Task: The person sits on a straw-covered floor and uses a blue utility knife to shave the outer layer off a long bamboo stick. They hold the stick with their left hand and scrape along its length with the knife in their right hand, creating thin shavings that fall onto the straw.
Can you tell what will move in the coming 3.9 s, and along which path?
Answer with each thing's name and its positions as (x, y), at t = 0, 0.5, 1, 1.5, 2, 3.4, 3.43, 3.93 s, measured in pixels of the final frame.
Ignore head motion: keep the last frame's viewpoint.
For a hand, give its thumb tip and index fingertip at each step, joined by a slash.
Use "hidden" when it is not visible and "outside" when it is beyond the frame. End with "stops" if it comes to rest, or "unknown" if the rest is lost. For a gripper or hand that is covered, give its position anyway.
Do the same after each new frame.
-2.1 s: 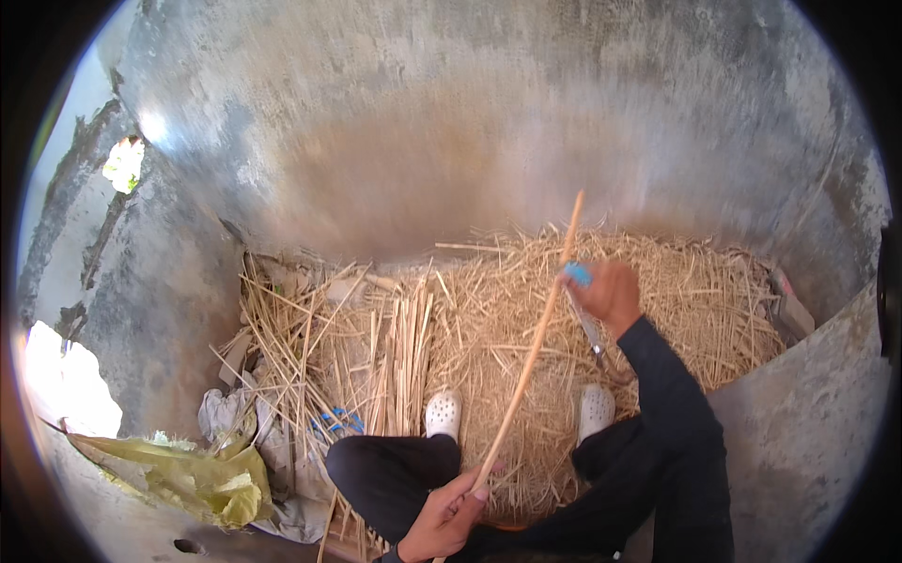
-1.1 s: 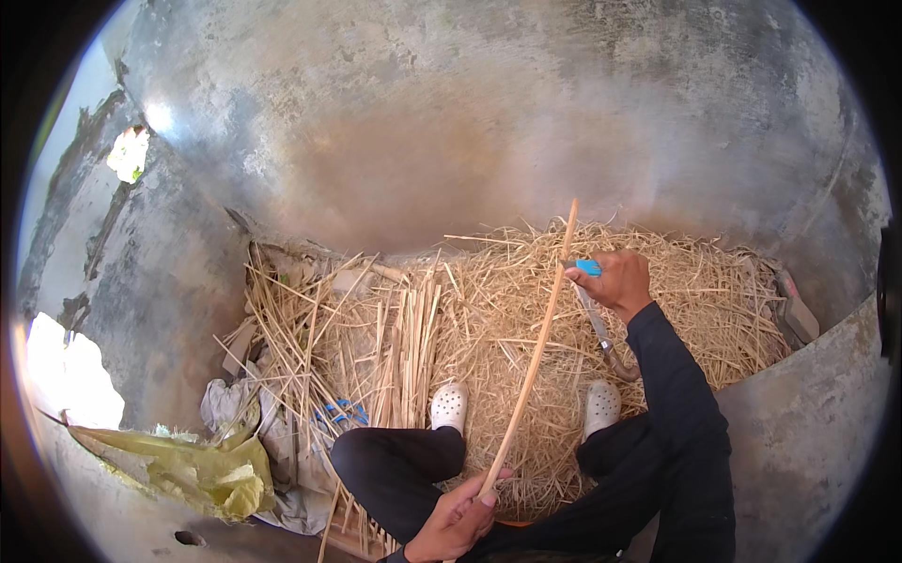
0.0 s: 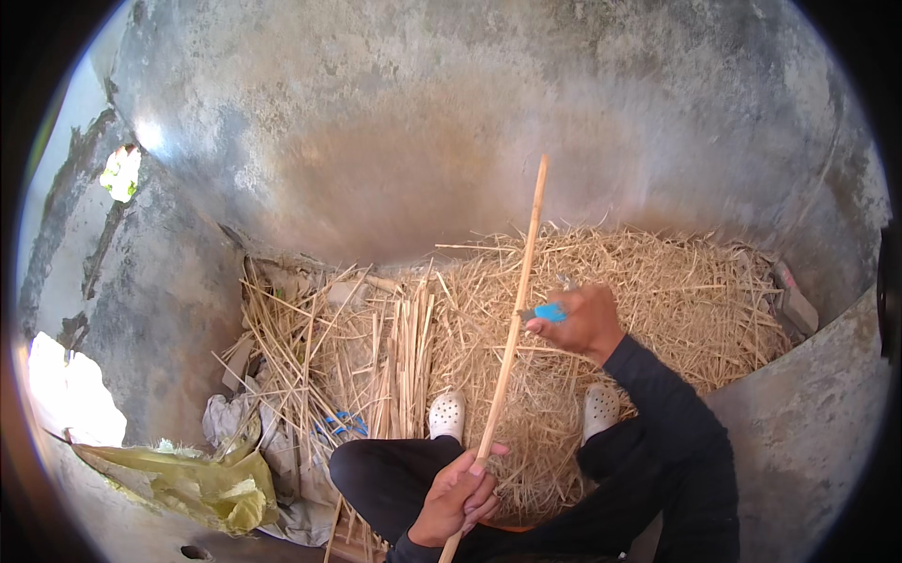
long bamboo stick: (509, 359) (515, 364) (489, 359) (517, 380) (485, 375) (511, 388) (508, 389) (491, 372)
blue utility knife: (551, 312) (564, 290) (544, 350) (563, 296) (554, 310) (567, 275) (564, 274) (527, 341)
left hand: (477, 463)/(504, 448) (488, 498)/(517, 489) (457, 474)/(487, 460) (469, 493)/(496, 484) (458, 480)/(485, 465) (478, 494)/(495, 483) (478, 496)/(495, 486) (466, 478)/(481, 459)
right hand: (520, 341)/(561, 328) (540, 300)/(581, 293) (526, 353)/(557, 331) (536, 313)/(569, 298) (535, 323)/(564, 319) (543, 281)/(582, 278) (544, 280)/(582, 276) (505, 357)/(546, 338)

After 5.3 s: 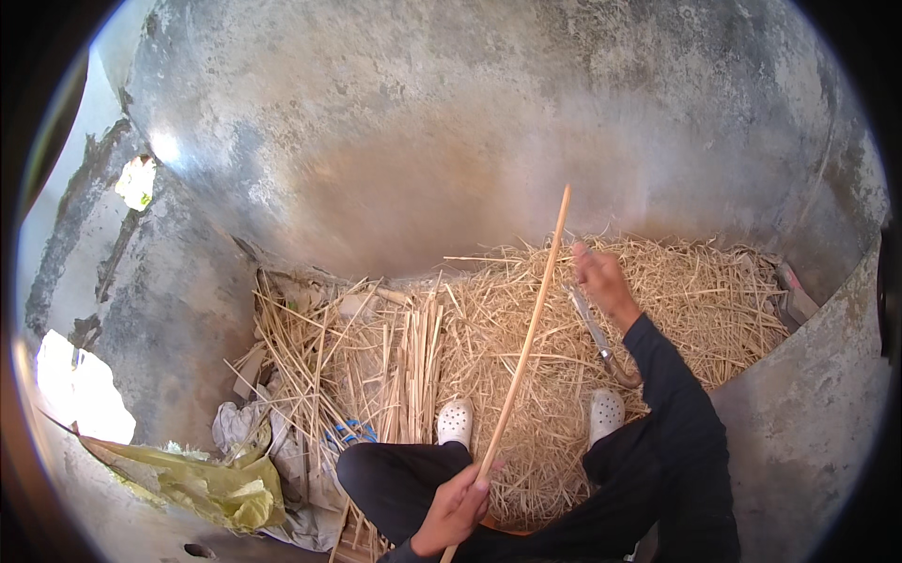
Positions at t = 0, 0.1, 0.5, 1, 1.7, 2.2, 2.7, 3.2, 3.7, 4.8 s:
long bamboo stick: (520, 373) (527, 361) (542, 322) (496, 339) (480, 357) (489, 377) (483, 391) (488, 397) (493, 396) (496, 382)
blue utility knife: (567, 295) (569, 292) (574, 278) (538, 317) (517, 334) (537, 303) (508, 359) (526, 336) (525, 345) (544, 314)
left hand: (487, 480)/(500, 462) (504, 458)/(517, 438) (523, 415)/(539, 414) (503, 333)/(519, 334) (486, 356)/(502, 356) (486, 407)/(496, 398) (478, 437)/(489, 420) (479, 452)/(491, 432) (484, 450)/(494, 429) (479, 439)/(502, 419)
right hand: (576, 251)/(576, 278) (546, 275)/(541, 306) (550, 268)/(535, 295) (515, 321)/(552, 327) (496, 341)/(535, 335) (513, 312)/(552, 318) (489, 372)/(530, 358) (501, 346)/(535, 343) (502, 361)/(538, 340) (510, 347)/(544, 335)

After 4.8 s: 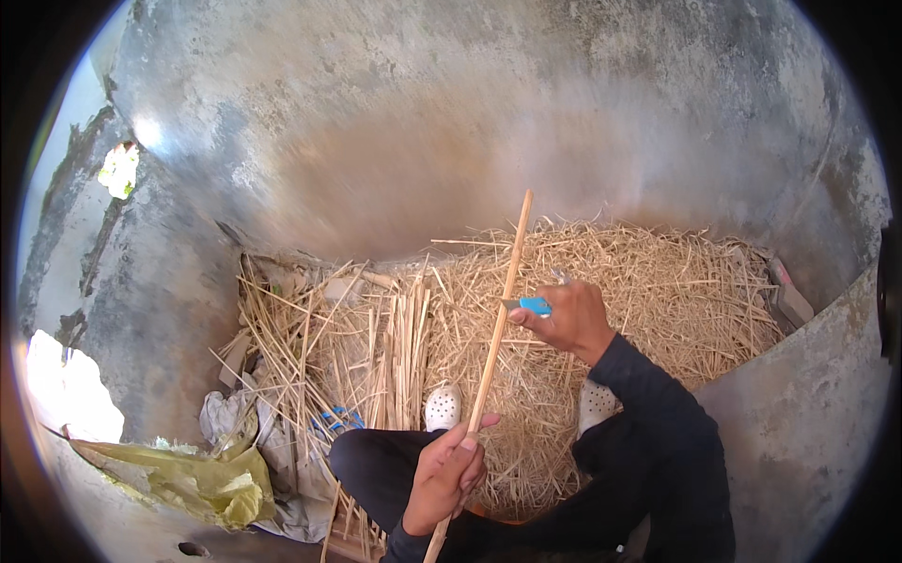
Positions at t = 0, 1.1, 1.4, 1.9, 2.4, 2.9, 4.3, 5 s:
long bamboo stick: (488, 377) (494, 404) (485, 423) (456, 390) (501, 424) (456, 375) (524, 410) (468, 381)
blue utility knife: (536, 305) (548, 282) (548, 292) (540, 289) (585, 230) (519, 347) (619, 222) (503, 358)
left hand: (472, 437)/(494, 415) (482, 443)/(507, 432) (474, 452)/(498, 444) (437, 460)/(466, 441) (488, 472)/(506, 459) (443, 441)/(464, 419) (484, 487)/(499, 466) (458, 444)/(471, 416)
right hand: (501, 340)/(534, 327) (529, 301)/(566, 283) (528, 313)/(563, 289) (522, 295)/(550, 287) (570, 239)/(591, 243) (495, 372)/(531, 348) (596, 221)/(618, 239) (477, 381)/(522, 360)

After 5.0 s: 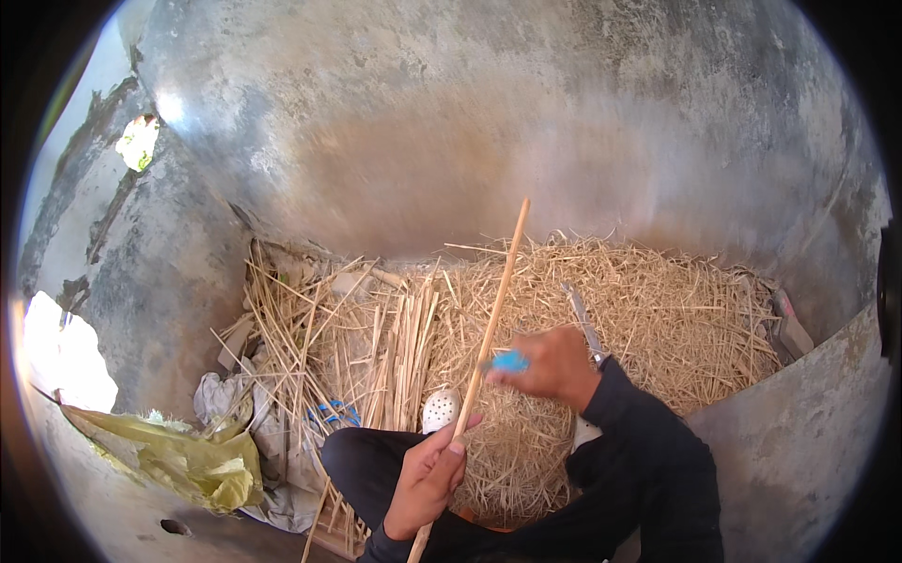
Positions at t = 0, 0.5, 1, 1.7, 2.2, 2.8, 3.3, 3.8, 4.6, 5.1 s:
long bamboo stick: (475, 381) (474, 387) (474, 399) (499, 398) (480, 378) (488, 387) (498, 394) (503, 375) (499, 363) (496, 362)
blue utility knife: (510, 362) (521, 330) (513, 349) (562, 282) (511, 383) (538, 307) (556, 291) (556, 318) (541, 308) (520, 353)
left hand: (461, 443)/(475, 416) (462, 446)/(467, 415) (462, 455)/(465, 430) (479, 466)/(489, 442) (457, 434)/(482, 419) (467, 440)/(494, 430) (475, 454)/(502, 440) (487, 421)/(508, 404) (481, 429)/(489, 402) (474, 442)/(476, 411)
right hand: (484, 382)/(529, 365) (493, 345)/(533, 339) (490, 362)/(528, 350) (542, 286)/(576, 286) (490, 394)/(533, 369) (510, 320)/(556, 319) (532, 298)/(565, 293) (527, 312)/(527, 329) (512, 328)/(549, 325) (499, 370)/(537, 350)

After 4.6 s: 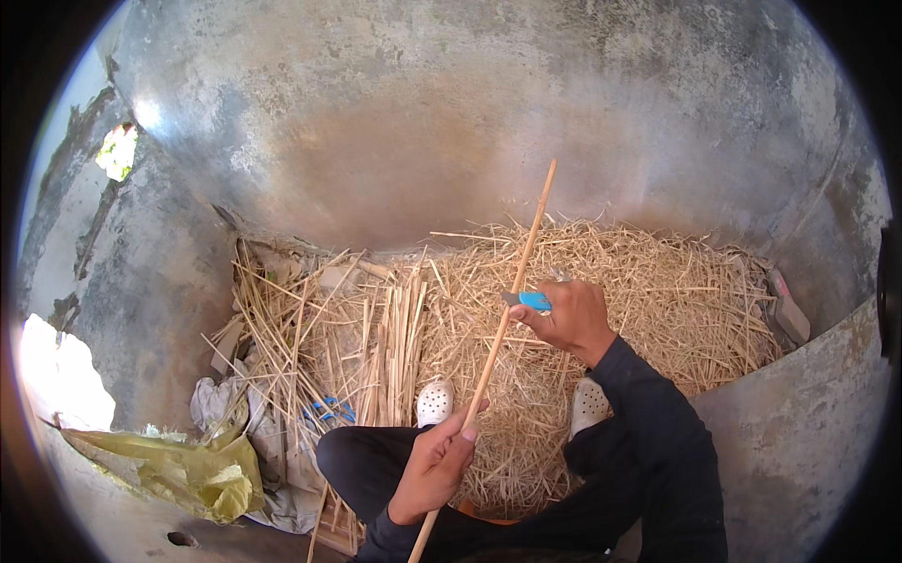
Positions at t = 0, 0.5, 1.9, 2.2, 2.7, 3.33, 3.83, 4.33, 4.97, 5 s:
long bamboo stick: (492, 360) (489, 360) (503, 380) (503, 435) (496, 317) (484, 305) (496, 282) (495, 315) (493, 382) (486, 370)
blue utility knife: (534, 301) (514, 349) (569, 264) (655, 242) (541, 305) (524, 326) (534, 290) (511, 322) (604, 252) (584, 260)
left hand: (476, 431)/(483, 401) (469, 444)/(471, 411) (469, 482)/(475, 453) (437, 509)/(457, 486) (495, 407)/(504, 378) (452, 302)/(464, 259) (481, 339)/(494, 341) (483, 358)/(492, 350) (469, 446)/(484, 439) (463, 437)/(479, 431)
right hand: (505, 324)/(543, 318) (492, 368)/(531, 344) (542, 276)/(584, 277) (633, 207)/(639, 231) (512, 302)/(515, 319) (525, 322)/(517, 311) (516, 304)/(540, 289) (492, 332)/(535, 322) (584, 249)/(606, 264) (564, 259)/(590, 271)

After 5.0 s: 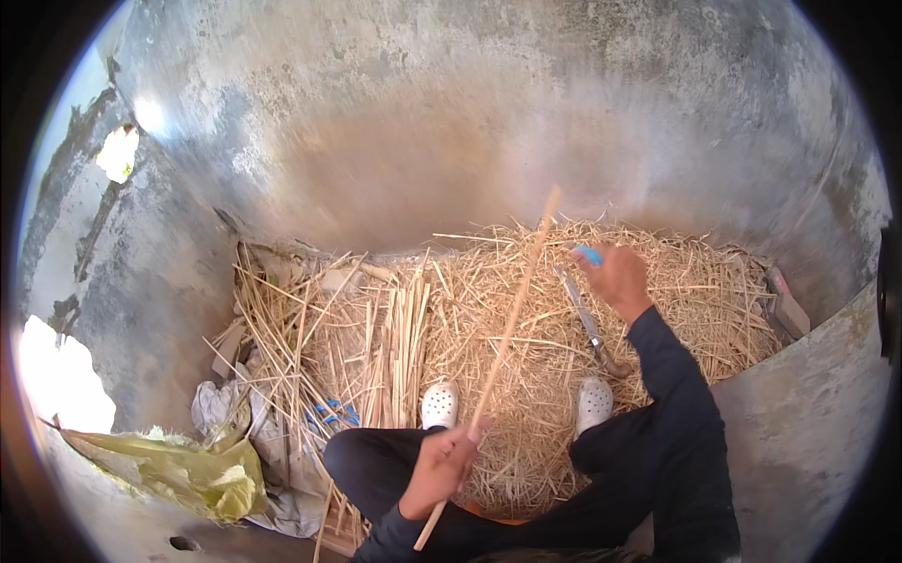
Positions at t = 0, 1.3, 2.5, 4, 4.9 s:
long bamboo stick: (496, 366) (510, 360) (486, 335) (503, 380) (492, 381)
blue utility knife: (591, 256) (548, 286) (513, 344) (558, 273) (536, 290)
left hand: (475, 433)/(489, 428) (500, 430)/(510, 412) (477, 405)/(493, 388) (487, 454)/(504, 443) (473, 465)/(487, 453)
right hand: (571, 255)/(596, 268) (522, 307)/(566, 293) (492, 365)/(530, 341) (533, 292)/(574, 277) (516, 301)/(551, 299)

